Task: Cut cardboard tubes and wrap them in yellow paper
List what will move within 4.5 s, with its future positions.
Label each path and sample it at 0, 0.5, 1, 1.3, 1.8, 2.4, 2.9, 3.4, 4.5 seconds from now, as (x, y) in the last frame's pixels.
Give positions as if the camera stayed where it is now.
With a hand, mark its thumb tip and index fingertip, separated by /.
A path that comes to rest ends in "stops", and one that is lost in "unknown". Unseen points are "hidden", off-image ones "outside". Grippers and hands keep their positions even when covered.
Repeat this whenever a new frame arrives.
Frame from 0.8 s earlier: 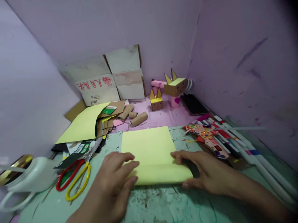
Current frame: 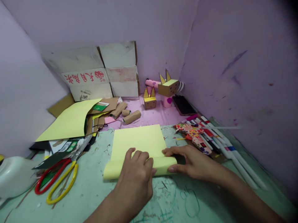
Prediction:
yellow paper sheet: (139, 147) (137, 146) (138, 149) (140, 146) (148, 151) (138, 143) (133, 143) (129, 138) (113, 141)
cardboard tube wrapped in yellow paper: hidden hidden hidden hidden (171, 174) hidden hidden hidden (128, 172)
left hand: (152, 168)/(155, 167) (166, 171)/(164, 150) (165, 170)/(162, 149) (160, 167)/(165, 154) (145, 177)/(160, 165) (136, 180)/(138, 155) (112, 161)/(114, 144) (122, 164)/(124, 144) (121, 156)/(124, 152)
right hand: (168, 170)/(164, 158) (169, 167)/(162, 155) (187, 159)/(182, 147) (186, 162)/(182, 153) (173, 183)/(168, 166) (158, 176)/(157, 171) (148, 178)/(151, 168) (136, 170)/(135, 165) (138, 177)/(133, 154)

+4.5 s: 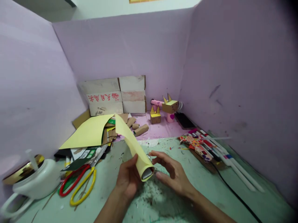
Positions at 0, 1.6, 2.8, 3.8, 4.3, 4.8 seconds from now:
yellow paper sheet: (133, 146) (158, 153) (161, 135) (174, 112) (178, 117) (163, 119)
scissors with red and yellow handles: (87, 172) (87, 172) (89, 172) hidden hidden (150, 160)
left hand: (140, 157)/(142, 155) (138, 159)/(144, 150) (72, 196)/(82, 184) unknown
right hand: (156, 171)/(151, 154) (154, 168)/(150, 159) (161, 144)/(159, 142) (183, 121)/(175, 114) (180, 127)/(175, 116) (168, 136)/(165, 122)

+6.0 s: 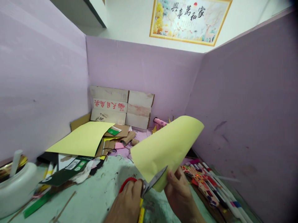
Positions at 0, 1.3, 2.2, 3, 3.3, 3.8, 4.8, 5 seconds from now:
yellow paper sheet: (167, 149) (159, 149) (158, 153) (157, 149) (160, 148) (159, 150) (157, 156) (156, 155)
scissors with red and yellow handles: (145, 189) (144, 187) (143, 185) (142, 182) (143, 185) (140, 185) (138, 184) (136, 183)
left hand: (135, 198)/(143, 184) (133, 197)/(142, 187) (135, 197)/(141, 186) (138, 196)/(144, 187) (139, 197)/(145, 190) (140, 196)/(142, 200) (134, 196)/(142, 192) (132, 194)/(139, 191)
right hand: (170, 171)/(168, 150) (160, 173)/(157, 156) (157, 176)/(154, 159) (164, 164)/(158, 157) (173, 159)/(165, 157) unknown

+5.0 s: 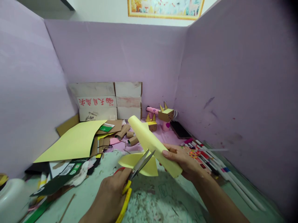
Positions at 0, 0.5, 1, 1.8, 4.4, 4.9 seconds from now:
yellow paper sheet: (148, 144) (145, 146) (145, 148) (140, 147) (136, 142) (134, 142)
right hand: (161, 154)/(152, 148) (156, 159)/(149, 147) (157, 160)/(149, 146) (151, 165)/(148, 146) (157, 165)/(152, 155) (151, 173)/(147, 158)

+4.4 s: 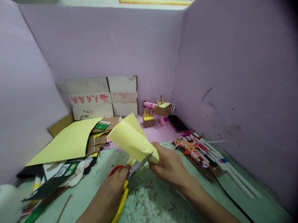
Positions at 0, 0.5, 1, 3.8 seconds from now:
yellow paper sheet: (132, 139) (129, 139) (133, 138) (125, 147)
left hand: (123, 185)/(132, 167) (124, 186)/(132, 167) (121, 185)/(132, 173) (131, 180)/(130, 169)
right hand: (155, 160)/(149, 151) (148, 170)/(144, 154) (149, 162)/(149, 151) (147, 167)/(146, 157)

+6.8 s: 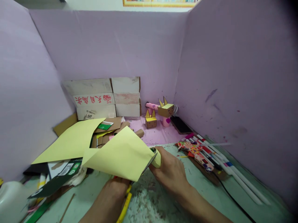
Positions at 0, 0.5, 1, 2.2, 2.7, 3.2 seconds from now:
yellow paper sheet: (122, 156) (80, 162) (84, 170) (102, 177) stops
cardboard tube wrapped in yellow paper: (156, 159) (151, 161) (161, 151) (149, 175) (164, 135) (153, 130)
scissors with red and yellow handles: hidden (107, 157) (121, 167) (122, 174) stops
right hand: (152, 161)/(152, 156) (142, 174)/(147, 162) (162, 137)/(155, 142) (141, 193)/(138, 170) (157, 131)/(162, 125) (150, 131)/(155, 123)

